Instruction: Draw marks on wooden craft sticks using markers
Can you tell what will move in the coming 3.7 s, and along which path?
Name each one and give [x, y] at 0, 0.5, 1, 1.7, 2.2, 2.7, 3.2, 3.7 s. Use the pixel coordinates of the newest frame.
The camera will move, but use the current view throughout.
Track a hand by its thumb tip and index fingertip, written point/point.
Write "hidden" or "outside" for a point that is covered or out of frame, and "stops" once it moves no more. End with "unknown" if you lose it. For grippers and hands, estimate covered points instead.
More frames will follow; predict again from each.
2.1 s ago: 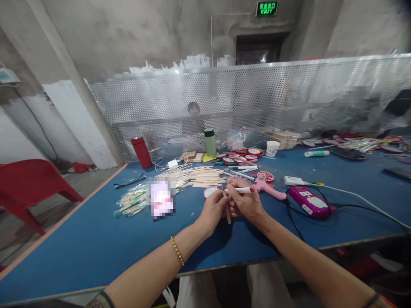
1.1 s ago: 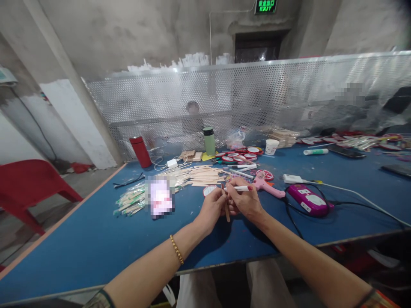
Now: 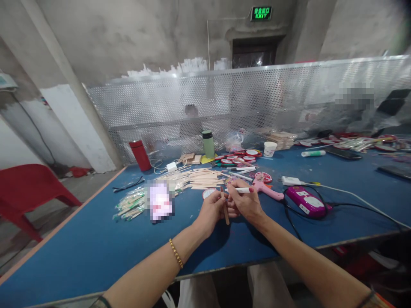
wooden craft stick: [225, 209] [225, 209] [226, 209] [221, 204] [220, 201] [217, 199] [212, 172] [216, 183]
white marker with red end: [240, 190] [239, 190] [239, 190] [254, 184] [254, 176] [248, 178] [228, 199] [245, 203]
left hand: [232, 195]/[229, 198] [232, 196]/[229, 198] [232, 195]/[229, 198] [226, 191]/[226, 196] [225, 190]/[225, 196] [224, 188]/[221, 193] [216, 163]/[213, 168] [223, 171]/[219, 177]
right hand: [226, 184]/[230, 193] [226, 184]/[229, 193] [225, 184]/[229, 193] [234, 177]/[233, 184] [244, 172]/[242, 169] [241, 176]/[236, 172] [225, 195]/[224, 196] [248, 183]/[239, 179]

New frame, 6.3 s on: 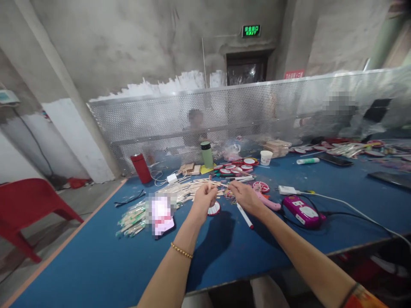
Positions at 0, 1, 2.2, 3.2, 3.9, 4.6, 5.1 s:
wooden craft stick: [210, 187] [222, 193] stops
white marker with green end: hidden [253, 195] [242, 191] [240, 195] stops
left hand: [220, 188]/[214, 190] [237, 196]/[229, 202] [226, 190]/[227, 193] [230, 192]/[227, 200] [232, 193]/[230, 200] stops
right hand: [229, 185]/[228, 191] [249, 169]/[237, 176] [231, 184]/[229, 186] [227, 189]/[229, 194] stops

